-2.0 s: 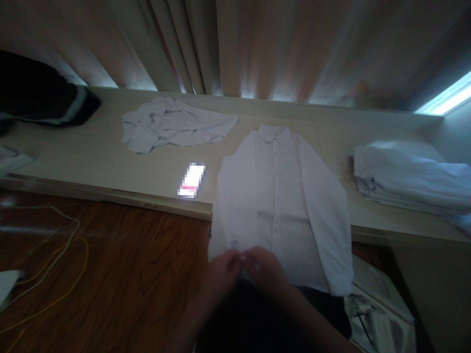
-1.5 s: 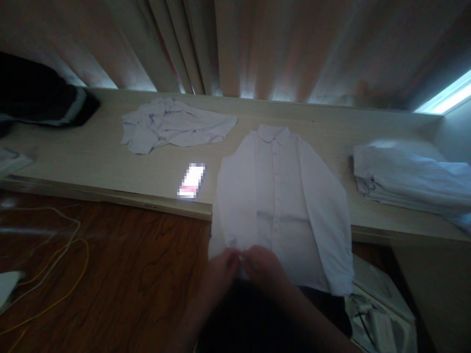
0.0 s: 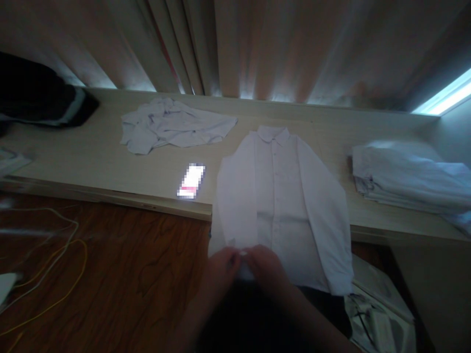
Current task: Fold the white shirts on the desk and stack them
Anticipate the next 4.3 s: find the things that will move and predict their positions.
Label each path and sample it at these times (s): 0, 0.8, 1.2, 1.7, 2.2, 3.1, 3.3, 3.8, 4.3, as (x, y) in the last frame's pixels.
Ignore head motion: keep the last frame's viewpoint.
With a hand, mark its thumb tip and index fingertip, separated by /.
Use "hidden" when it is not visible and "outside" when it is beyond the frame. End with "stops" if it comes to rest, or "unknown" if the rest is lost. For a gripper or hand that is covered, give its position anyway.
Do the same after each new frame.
right hand: (248, 258)/(243, 259) (250, 255)/(250, 262) (249, 258)/(244, 260) (248, 263)/(246, 270) (254, 264)/(246, 261) (254, 252)/(252, 258) (255, 249)/(253, 257) (252, 251)/(251, 259) (254, 251)/(250, 254)

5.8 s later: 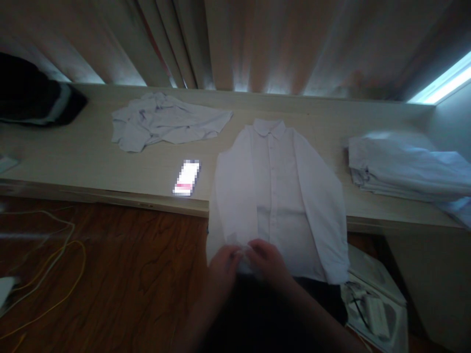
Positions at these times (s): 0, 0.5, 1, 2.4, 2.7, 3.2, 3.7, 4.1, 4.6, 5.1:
left hand: (238, 252)/(241, 252) (239, 254)/(243, 252) (239, 252)/(241, 241) (242, 254)/(245, 252) (244, 252)/(247, 254) (242, 250)/(243, 250) stops
right hand: (247, 250)/(246, 252) (248, 248)/(246, 253) (244, 255)/(244, 251) (250, 255)/(248, 257) (252, 256)/(251, 263) (250, 258)/(246, 258) (247, 253)/(245, 252) (248, 253)/(246, 250) stops

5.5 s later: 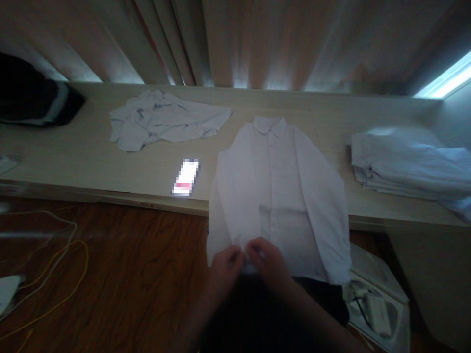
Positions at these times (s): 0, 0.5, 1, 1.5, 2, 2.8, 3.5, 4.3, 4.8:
left hand: (243, 253)/(245, 260) (242, 252)/(245, 252) (240, 252)/(241, 249) (237, 253)/(239, 250) (241, 256)/(244, 250) (241, 257)/(245, 252) (238, 254)/(240, 250) (243, 255)/(245, 256) (243, 253)/(244, 250)
right hand: (249, 249)/(248, 252) (247, 253)/(246, 251) (248, 255)/(247, 251) (246, 256)/(244, 253) (252, 259)/(250, 260) (251, 259)/(247, 255) (246, 255)/(243, 256) (252, 251)/(250, 255) (254, 251)/(252, 249)

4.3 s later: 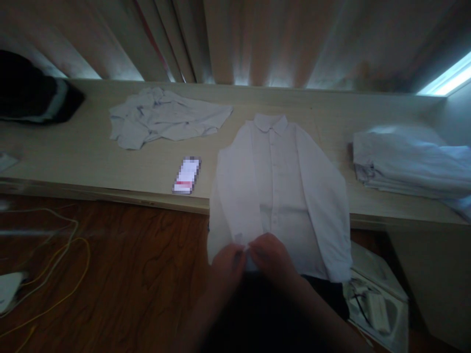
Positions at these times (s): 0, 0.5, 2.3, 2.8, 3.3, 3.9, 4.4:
left hand: (244, 252)/(245, 253) (244, 251)/(245, 248) (194, 190)/(190, 184) (206, 220)/(207, 223) (237, 256)/(234, 260) (227, 255)/(229, 248) (217, 266)/(216, 259)
right hand: (253, 249)/(251, 253) (254, 248)/(253, 247) (243, 266)/(242, 268) (244, 263)/(242, 264) (241, 261)/(239, 263) (250, 251)/(247, 248) (247, 259)/(248, 257)

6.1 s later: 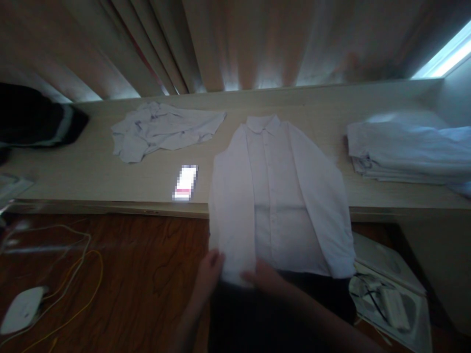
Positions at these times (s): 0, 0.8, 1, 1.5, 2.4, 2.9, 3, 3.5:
left hand: (224, 254)/(226, 257) (217, 247)/(219, 252) (219, 264)/(221, 268) (218, 262)/(219, 263) (222, 249)/(222, 253) (221, 243)/(223, 249) (222, 243)/(224, 250) (221, 241)/(225, 247)
right hand: (243, 275)/(237, 264) (241, 270)/(241, 278) (241, 273)/(238, 279) (244, 240)/(241, 240) (239, 250)/(238, 243) (240, 262)/(235, 251) (242, 261)/(236, 251) (250, 251)/(241, 243)

